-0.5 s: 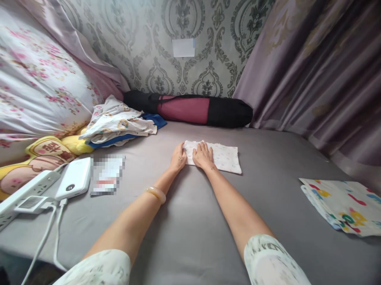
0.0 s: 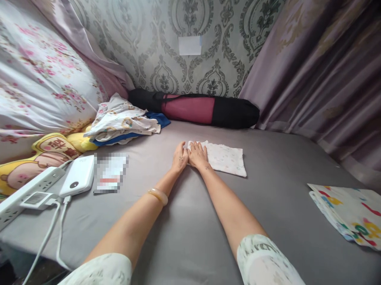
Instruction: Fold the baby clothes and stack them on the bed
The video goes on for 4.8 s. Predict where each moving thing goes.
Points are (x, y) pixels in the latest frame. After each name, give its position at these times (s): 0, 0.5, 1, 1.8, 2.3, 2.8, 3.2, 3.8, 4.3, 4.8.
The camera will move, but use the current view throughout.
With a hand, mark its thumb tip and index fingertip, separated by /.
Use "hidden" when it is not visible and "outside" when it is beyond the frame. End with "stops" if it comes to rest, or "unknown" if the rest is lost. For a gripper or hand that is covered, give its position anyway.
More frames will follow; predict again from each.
white baby garment with tiny pink print: (215, 158) (215, 158) (215, 158) (215, 158) (214, 157) (215, 158) (214, 158) (224, 148) (222, 173) (220, 176)
left hand: (184, 149)/(185, 143) (199, 154)/(197, 148) (199, 156)/(197, 149) (200, 156)/(197, 149) (197, 145)/(195, 148) (195, 147)/(196, 145) (195, 147)/(196, 146) (203, 131)/(202, 132) (189, 165)/(197, 167) (196, 168)/(203, 168)
right hand: (188, 149)/(191, 143) (203, 151)/(206, 146) (216, 153)/(218, 146) (228, 156)/(233, 151) (234, 151)/(231, 153) (231, 151)/(231, 149) (234, 154)/(231, 149) (251, 141)/(248, 140) (253, 182)/(241, 180) (246, 184)/(234, 179)

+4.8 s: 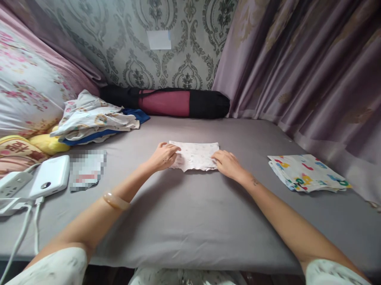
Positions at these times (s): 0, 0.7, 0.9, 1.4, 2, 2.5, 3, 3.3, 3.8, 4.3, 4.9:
left hand: (175, 153)/(182, 153) (192, 151)/(188, 146) (185, 150)/(181, 144) (184, 150)/(181, 142) (186, 153)/(184, 146) (176, 155)/(175, 147) (174, 154)/(172, 146) (169, 151)/(170, 145) (165, 151)/(167, 144) (162, 145)/(165, 142) (175, 149)/(172, 141)
right hand: (219, 161)/(210, 160) (200, 152)/(200, 145) (208, 152)/(211, 145) (208, 149)/(210, 143) (202, 151)/(204, 145) (193, 153)/(195, 146) unknown

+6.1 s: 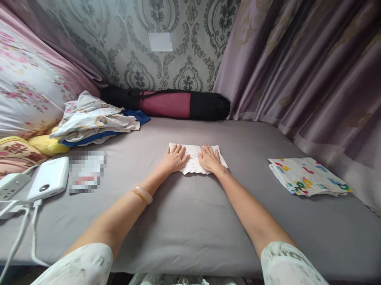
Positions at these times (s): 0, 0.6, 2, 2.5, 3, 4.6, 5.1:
white baby garment with tiny pink print: (195, 159) (195, 159) (194, 159) (197, 160) (224, 157) (314, 173) (311, 174)
left hand: (189, 156)/(186, 149) (183, 154)/(178, 146) (172, 156)/(169, 156) (177, 154)/(168, 155) (203, 142)/(198, 144) (284, 169)/(280, 169) (283, 172)/(280, 177)
right hand: (200, 153)/(201, 147) (209, 154)/(212, 147) (219, 158)/(221, 162) (217, 156)/(225, 160) (245, 156)/(247, 157) unknown

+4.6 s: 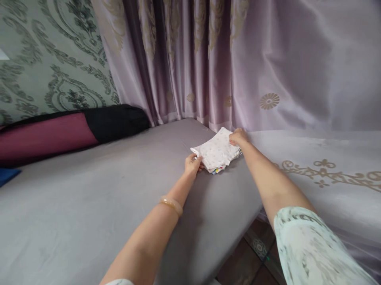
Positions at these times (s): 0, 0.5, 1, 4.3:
white baby garment with tiny pink print: (217, 150) (215, 152) (214, 152) (206, 155)
left hand: (202, 155)/(201, 156) (203, 158)/(203, 163) (206, 162)/(201, 162) outside

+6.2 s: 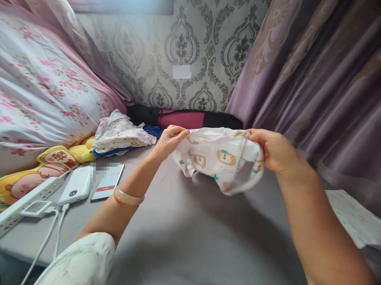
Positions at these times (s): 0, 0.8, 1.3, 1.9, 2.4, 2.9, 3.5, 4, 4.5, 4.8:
lion-print long-sleeved baby shirt: (215, 157) (219, 180) (219, 180) (213, 137) (218, 139) (216, 141) (210, 208) (201, 197) (202, 183) (203, 183)
left hand: (190, 132)/(188, 135) (195, 158)/(190, 158) (191, 152)/(188, 155) unknown
right hand: (243, 133)/(235, 139) (233, 161)/(234, 163) (239, 161)/(240, 163) (248, 115)/(244, 118) (249, 115)/(248, 118) (249, 118)/(249, 122) (251, 148)/(249, 152) (223, 164)/(223, 165) (221, 156)/(222, 158) (218, 155)/(218, 155)

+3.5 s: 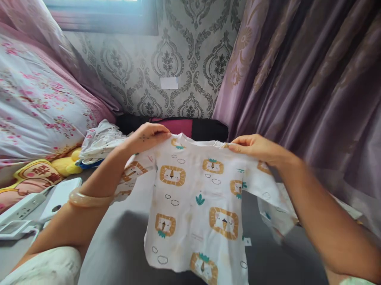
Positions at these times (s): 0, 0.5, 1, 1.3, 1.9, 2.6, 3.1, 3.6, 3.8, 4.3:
lion-print long-sleeved baby shirt: (198, 204) (193, 200) (194, 187) (194, 186) (194, 186) (195, 183) (193, 181) (191, 183) stops
left hand: (170, 136)/(170, 139) (177, 160)/(177, 162) (180, 153)/(179, 155) (182, 154)/(181, 156) (185, 154)/(183, 156) (206, 162)/(210, 162) (212, 165)/(215, 162) (214, 168)/(215, 163) (213, 167)/(215, 164) (219, 169)/(217, 162)
right hand: (228, 147)/(229, 152) (212, 166)/(212, 167) (210, 159)/(211, 160) (207, 158)/(207, 158) (205, 156)/(205, 156) (228, 176)/(233, 180) (243, 169)/(237, 165) (256, 172)/(252, 167) (253, 174)/(255, 173) (258, 166)/(260, 166)

